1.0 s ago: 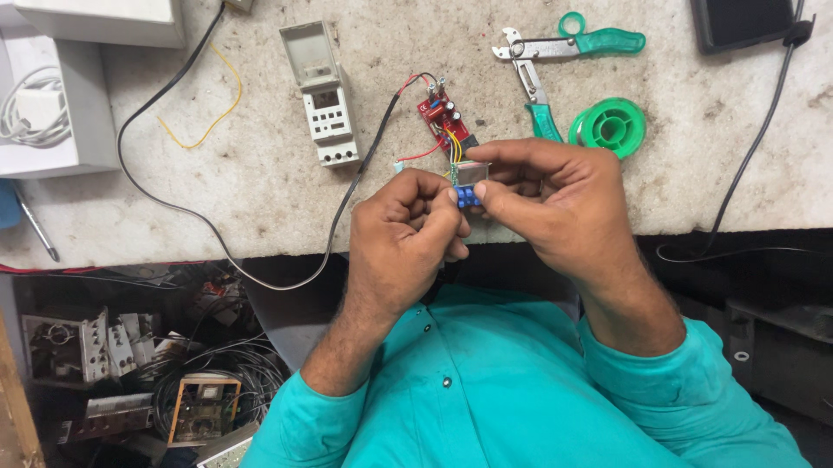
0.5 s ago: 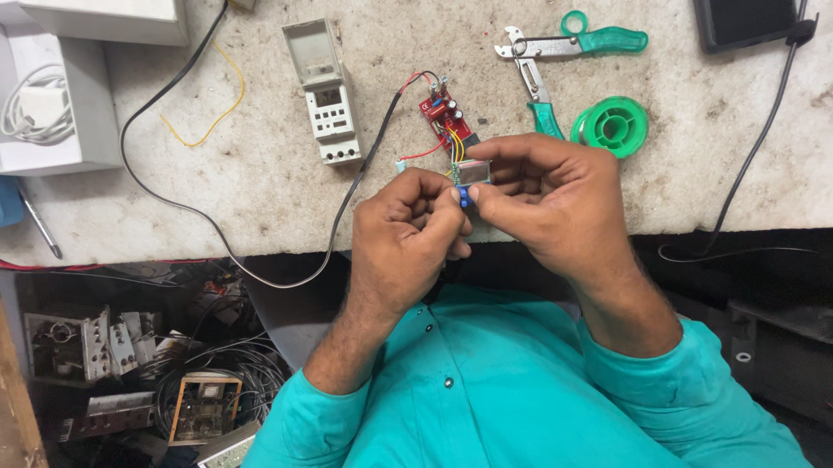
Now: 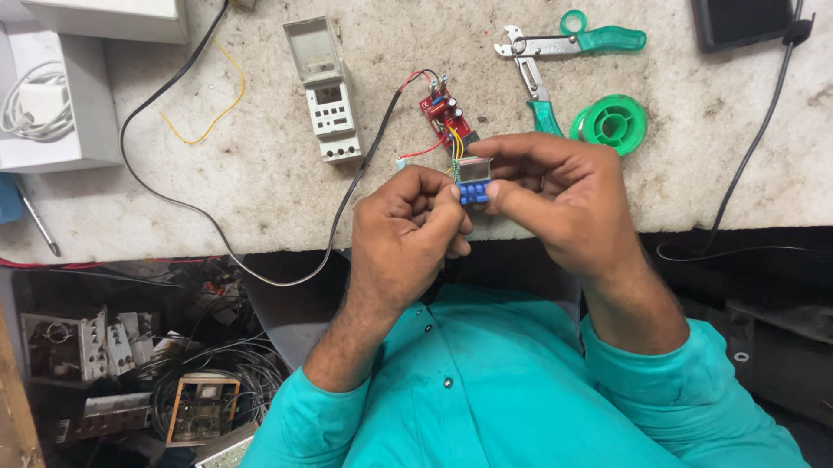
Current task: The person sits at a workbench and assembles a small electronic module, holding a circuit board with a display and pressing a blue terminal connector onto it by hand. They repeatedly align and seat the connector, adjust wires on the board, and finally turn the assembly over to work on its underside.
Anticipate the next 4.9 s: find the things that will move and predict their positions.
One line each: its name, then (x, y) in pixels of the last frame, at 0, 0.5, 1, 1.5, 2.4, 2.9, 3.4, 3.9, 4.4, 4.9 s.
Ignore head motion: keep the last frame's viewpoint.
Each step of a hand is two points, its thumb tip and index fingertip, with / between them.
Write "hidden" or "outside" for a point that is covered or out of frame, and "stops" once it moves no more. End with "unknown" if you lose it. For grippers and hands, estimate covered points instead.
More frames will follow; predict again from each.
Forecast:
left hand: (455, 191)/(460, 198) (454, 192)/(459, 200) (454, 192)/(459, 199) (451, 194)/(458, 201) (449, 193)/(457, 200) (450, 196)/(458, 193) (465, 313)/(448, 322) (552, 445)/(544, 455) (469, 223)/(443, 192) (472, 202)/(465, 168)
right hand: (484, 192)/(475, 148) (494, 185)/(480, 148) (493, 189)/(480, 148) (491, 211)/(477, 147) (487, 214)/(476, 150) (486, 205)/(479, 144) (487, 204)/(483, 143) (492, 197)/(489, 137) (491, 202)/(486, 140) (488, 204)/(481, 145)

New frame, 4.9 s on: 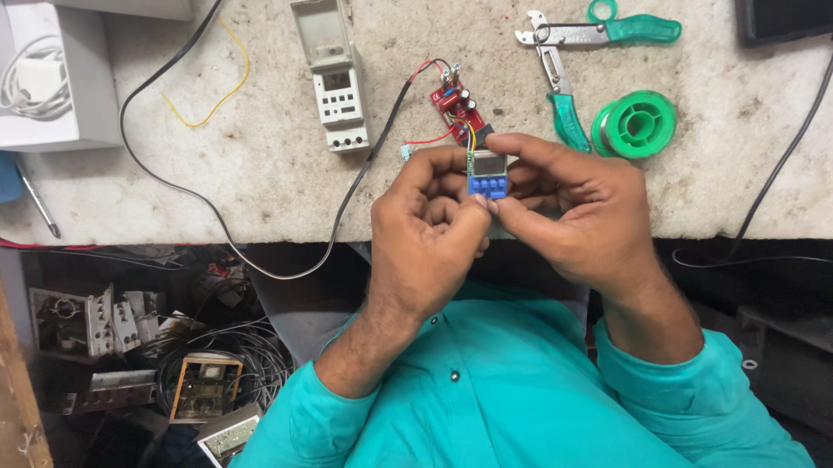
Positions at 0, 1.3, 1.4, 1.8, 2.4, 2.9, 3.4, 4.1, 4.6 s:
left hand: (482, 198)/(477, 163) (478, 188)/(473, 172) (478, 188)/(474, 172) (481, 190)/(473, 174) (483, 190)/(475, 175) (483, 191)/(473, 178) (492, 190)/(475, 176) (496, 196)/(459, 166) (486, 197)/(462, 174)
right hand: (498, 202)/(495, 139) (498, 206)/(489, 146) (498, 206)/(490, 146) (498, 207)/(488, 147) (497, 208)/(487, 149) (497, 208)/(488, 149) (499, 210)/(488, 151) (496, 205)/(488, 147) (495, 224)/(498, 136)

